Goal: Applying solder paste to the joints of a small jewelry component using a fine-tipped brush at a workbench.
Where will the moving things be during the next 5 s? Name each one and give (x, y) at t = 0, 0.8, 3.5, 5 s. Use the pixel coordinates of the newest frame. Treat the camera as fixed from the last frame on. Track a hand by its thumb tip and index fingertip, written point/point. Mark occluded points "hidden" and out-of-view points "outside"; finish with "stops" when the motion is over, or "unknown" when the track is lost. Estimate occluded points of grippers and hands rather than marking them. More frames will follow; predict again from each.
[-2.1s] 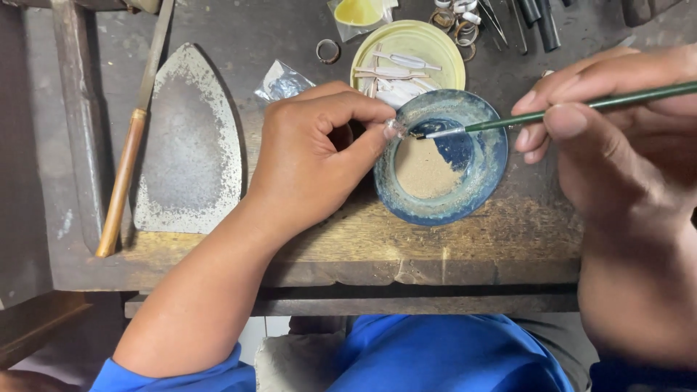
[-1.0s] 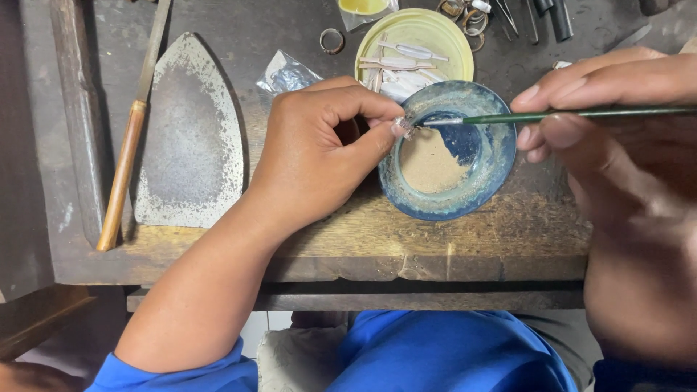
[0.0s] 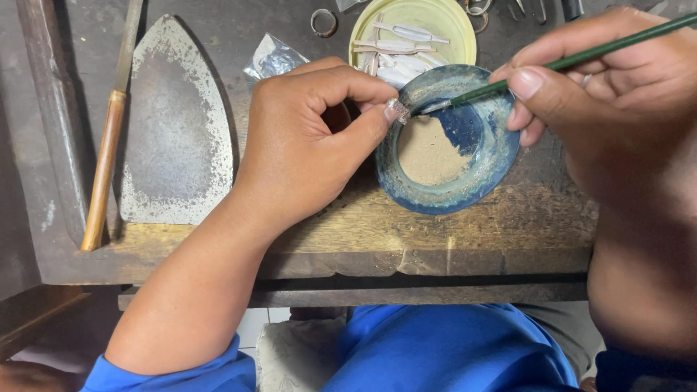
green fine-tipped brush: (555, 66) (576, 82) (644, 193) (549, 71)
left hand: (390, 106)/(398, 106) (393, 112)/(398, 114) (391, 116)/(398, 122) (378, 96)/(396, 88)
right hand: (509, 70)/(502, 69) (587, 76)/(580, 57) (508, 194)/(526, 173) (526, 64)/(522, 71)

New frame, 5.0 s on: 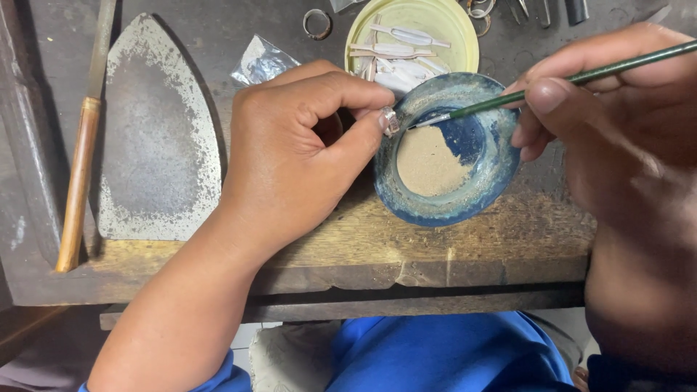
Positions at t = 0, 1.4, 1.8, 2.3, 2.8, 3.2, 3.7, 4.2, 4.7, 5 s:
green fine-tipped brush: (555, 85) (577, 141) (577, 150) (560, 87) (557, 90) (559, 88) (567, 135) (565, 137) (566, 157) (573, 152)
small silver ring: (390, 122) (398, 136) (399, 136) (393, 128) (394, 130) (395, 130) (395, 136) stops
left hand: (375, 109)/(395, 102) (389, 125)/(403, 112) (389, 124)/(404, 115) (383, 116)/(399, 110) (382, 117)/(399, 114) (381, 119)/(398, 117) (385, 123)/(400, 116) stops
right hand: (532, 76)/(526, 83) (574, 151)/(580, 116) (571, 152)/(570, 123) (535, 77)/(526, 84) (531, 80)/(519, 96) (540, 80)/(537, 89) (586, 146)/(583, 110) (582, 148)/(581, 119) (572, 159)/(575, 131) (576, 152)/(576, 128)

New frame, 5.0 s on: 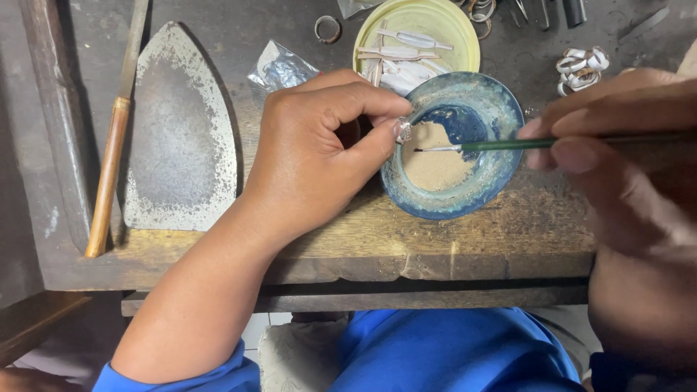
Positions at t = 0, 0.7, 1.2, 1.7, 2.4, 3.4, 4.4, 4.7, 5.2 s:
green fine-tipped brush: (568, 142) (568, 77) (576, 97) (566, 138) (568, 150) (569, 157) (639, 203) outside (591, 77)
left hand: (393, 120)/(408, 111) (396, 125)/(406, 128) (404, 127)/(410, 122) (403, 130)/(410, 130) (405, 132)/(408, 134) (405, 132)/(412, 133) (401, 125)/(417, 115) (401, 121)/(414, 108) (388, 115)/(397, 116)
right hand: (571, 141)/(571, 120) (549, 68)/(540, 80) (597, 86)/(577, 96) (572, 140)/(580, 119) (571, 151)/(580, 134) (575, 161)/(583, 143) (625, 133)/(588, 165) (571, 176)/(540, 199) (577, 70)/(567, 69)

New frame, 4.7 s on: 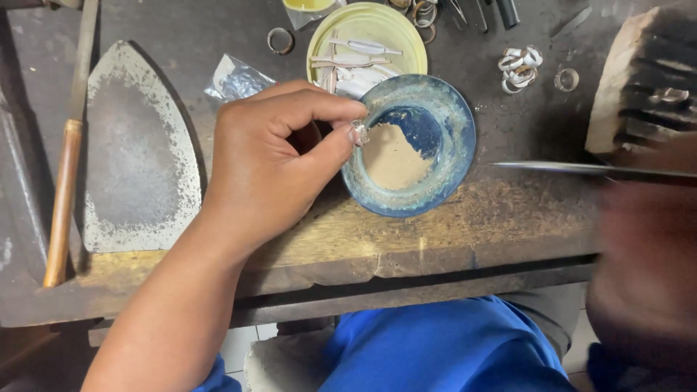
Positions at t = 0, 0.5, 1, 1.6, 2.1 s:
green fine-tipped brush: (621, 172) (522, 70) (509, 70) (514, 70) (518, 126)
left hand: (352, 123)/(363, 110) (339, 118)/(347, 118) (338, 117)/(350, 110) (344, 118)/(355, 109) (352, 126)/(358, 112)
right hand: (511, 164)/(488, 188) (508, 64)/(502, 64) (495, 70)/(498, 64) (506, 68)/(507, 60) (530, 136)/(532, 103)

